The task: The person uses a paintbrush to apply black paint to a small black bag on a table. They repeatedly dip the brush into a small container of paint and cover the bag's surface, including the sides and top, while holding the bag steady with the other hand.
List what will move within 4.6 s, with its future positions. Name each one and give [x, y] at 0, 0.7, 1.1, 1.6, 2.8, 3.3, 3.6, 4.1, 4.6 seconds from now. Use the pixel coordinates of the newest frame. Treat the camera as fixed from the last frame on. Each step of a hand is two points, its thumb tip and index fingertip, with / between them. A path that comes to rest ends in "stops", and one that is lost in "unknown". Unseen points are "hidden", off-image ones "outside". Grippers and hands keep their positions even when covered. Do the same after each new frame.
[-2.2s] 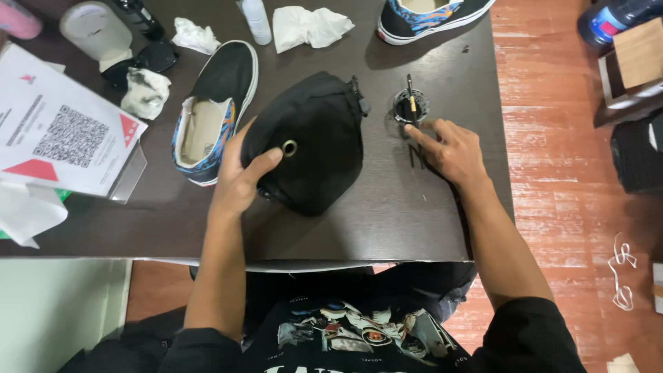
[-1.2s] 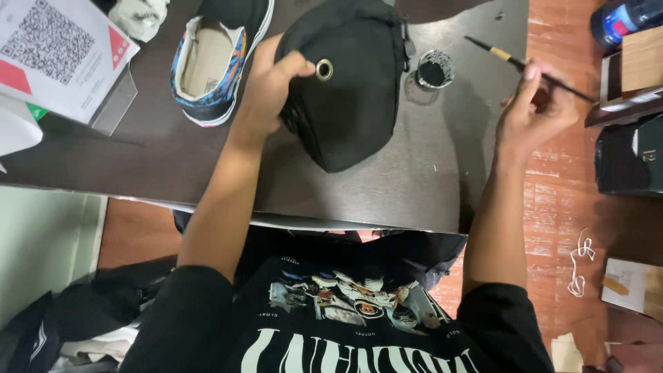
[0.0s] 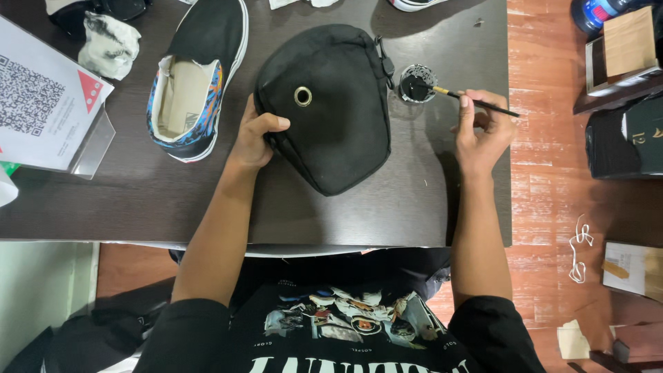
small black bag with metal eyelet: [326, 106] [327, 108] [321, 95] [378, 117] [316, 101] [326, 136] [324, 138] [321, 139] [320, 143]
black paintbrush with yellow band: [471, 99] [488, 97] [530, 94] [537, 98] [470, 101] [466, 171] [416, 188] [401, 206] [404, 190]
left hand: [283, 126]/[280, 100] [284, 125]/[279, 102] [267, 64]/[278, 58] [270, 36]/[285, 58] [268, 113]/[263, 88] [277, 109]/[298, 92] [273, 109]/[293, 88] [272, 112]/[293, 101] [270, 115]/[285, 113]
right hand: [467, 95]/[470, 94] [498, 97]/[499, 100] [548, 101]/[547, 100] [550, 102]/[547, 101] [473, 100]/[473, 99] [468, 168]/[487, 174] [419, 187]/[428, 190] [401, 211]/[408, 212] [402, 191]/[409, 201]

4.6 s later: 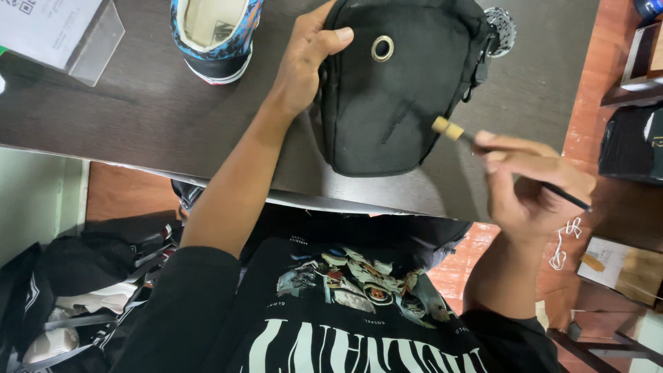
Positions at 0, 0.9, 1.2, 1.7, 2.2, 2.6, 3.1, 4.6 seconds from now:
small black bag with metal eyelet: [399, 81] [397, 82] [396, 81] [399, 80] [398, 81] [393, 79] [373, 34] [373, 29]
black paintbrush with yellow band: [491, 153] [494, 147] [469, 168] [489, 146] [488, 141] [521, 158] [577, 64] [609, 72]
left hand: [348, 31]/[361, 33] [349, 35]/[330, 45] [349, 34]/[356, 34] [349, 34]/[358, 34] [350, 36]/[361, 34] [347, 15]/[365, 29] outside/[282, 22] outside
right hand: [488, 154]/[493, 168] [493, 149]/[488, 161] [464, 170]/[461, 175] [491, 149]/[484, 156] [490, 145]/[485, 153] [516, 160]/[507, 172] [595, 65]/[601, 77] [633, 75]/[634, 86]

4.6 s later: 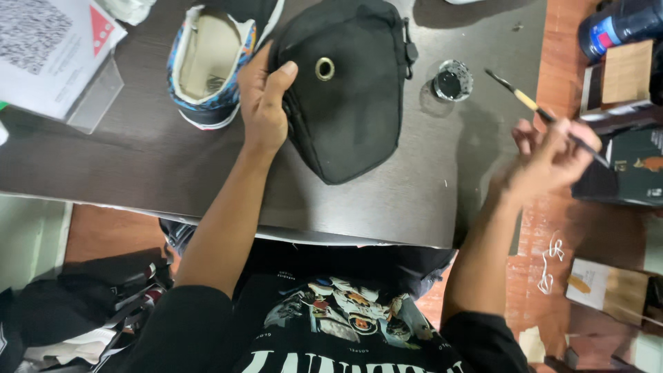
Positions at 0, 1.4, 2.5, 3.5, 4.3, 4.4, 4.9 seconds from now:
black paintbrush with yellow band: [547, 117] [448, 140] [432, 150] [417, 176] [504, 97] [509, 100] [528, 101]
left hand: [291, 63]/[305, 47] [296, 69]/[309, 68] [300, 71]/[283, 92] [297, 72]/[298, 86] [285, 63]/[288, 76] [285, 64]/[287, 77] [285, 61]/[299, 46]
right hand: [566, 120]/[569, 129] [461, 146]/[470, 153] [438, 155]/[448, 162] [423, 177]/[426, 190] [506, 90]/[512, 97] [513, 91]/[518, 99] [544, 96]/[548, 104]

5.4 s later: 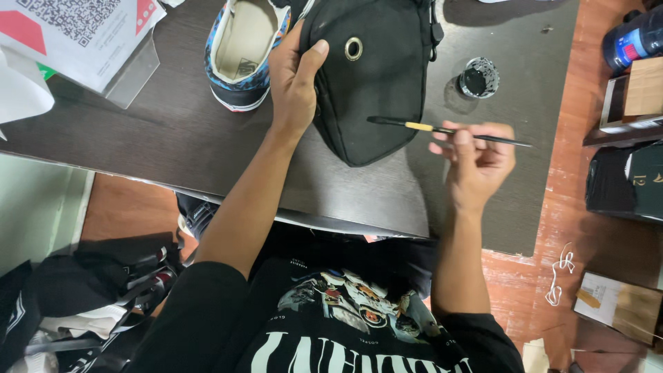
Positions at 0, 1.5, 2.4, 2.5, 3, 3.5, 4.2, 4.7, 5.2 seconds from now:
black paintbrush with yellow band: [449, 132] [462, 127] [547, 96] [541, 98] [551, 103] [486, 137] [453, 155] [459, 144] [469, 132]
left hand: [323, 40]/[330, 50] [325, 35]/[337, 23] [329, 43]/[340, 35] [328, 42]/[341, 37] [329, 44]/[328, 58] [325, 41]/[339, 25] [328, 44]/[344, 31] [329, 45]/[345, 37] [329, 45]/[344, 39]
right hand: [463, 131]/[474, 131] [466, 126]/[471, 125] [555, 89]/[561, 97] [547, 90]/[551, 97] [564, 96]/[567, 103] [508, 137]/[516, 139] [459, 158]/[469, 157] [467, 148]/[467, 152] [477, 138]/[480, 138]

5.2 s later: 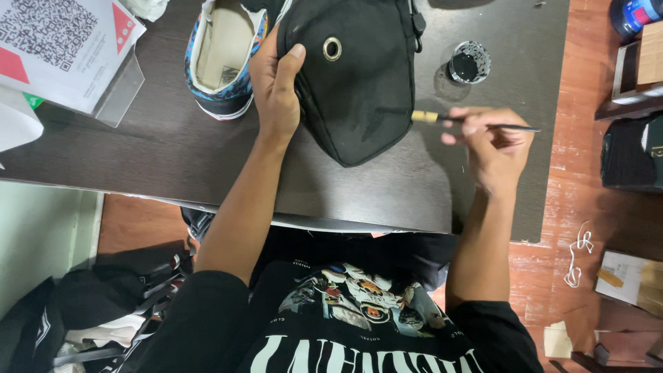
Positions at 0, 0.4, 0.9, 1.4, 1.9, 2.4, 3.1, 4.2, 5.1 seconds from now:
small black bag with metal eyelet: [352, 72] [353, 71] [355, 70] [355, 72] [356, 72] [355, 75] [355, 75] [390, 60] [404, 69]
black paintbrush with yellow band: [458, 120] [466, 128] [467, 128] [444, 141] [423, 153] [437, 131] [433, 122] [586, 34] [559, 45]
left hand: [299, 45]/[315, 37] [299, 44]/[315, 26] [301, 42]/[315, 32] [301, 44]/[315, 29] [303, 43]/[319, 28] [302, 44]/[316, 38] [302, 45]/[316, 35] [346, 40]/outside [358, 28]/outside
right hand: [466, 126]/[469, 125] [473, 131]/[476, 131] [475, 132]/[478, 130] [451, 143]/[451, 150] [430, 157]/[428, 157] [449, 139]/[449, 138] [440, 127]/[441, 133] [586, 32]/[623, 33] [567, 37]/[583, 35]

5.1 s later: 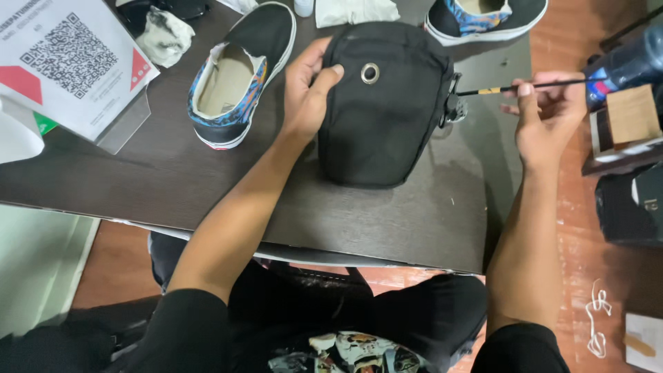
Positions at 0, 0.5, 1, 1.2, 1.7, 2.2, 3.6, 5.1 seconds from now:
small black bag with metal eyelet: [382, 104] [376, 86] [375, 65] [374, 68] [360, 95] [377, 90] [393, 75] [398, 76]
black paintbrush with yellow band: [521, 87] [527, 88] [509, 95] [506, 94] [500, 96] [505, 98] [504, 117] [502, 120]
left hand: [339, 68]/[348, 42] [339, 69]/[329, 56] [356, 87]/[338, 81] [355, 87]/[337, 75] [361, 100]/[346, 95] [371, 99]/[354, 85] [371, 103]/[357, 96] [377, 100]/[354, 84]
right hand: [527, 81]/[541, 79] [536, 79]/[547, 82] [515, 86]/[527, 85] [508, 86]/[518, 85] [507, 85]/[525, 94] [507, 84]/[514, 89] [528, 115]/[548, 116] [512, 115]/[532, 117]

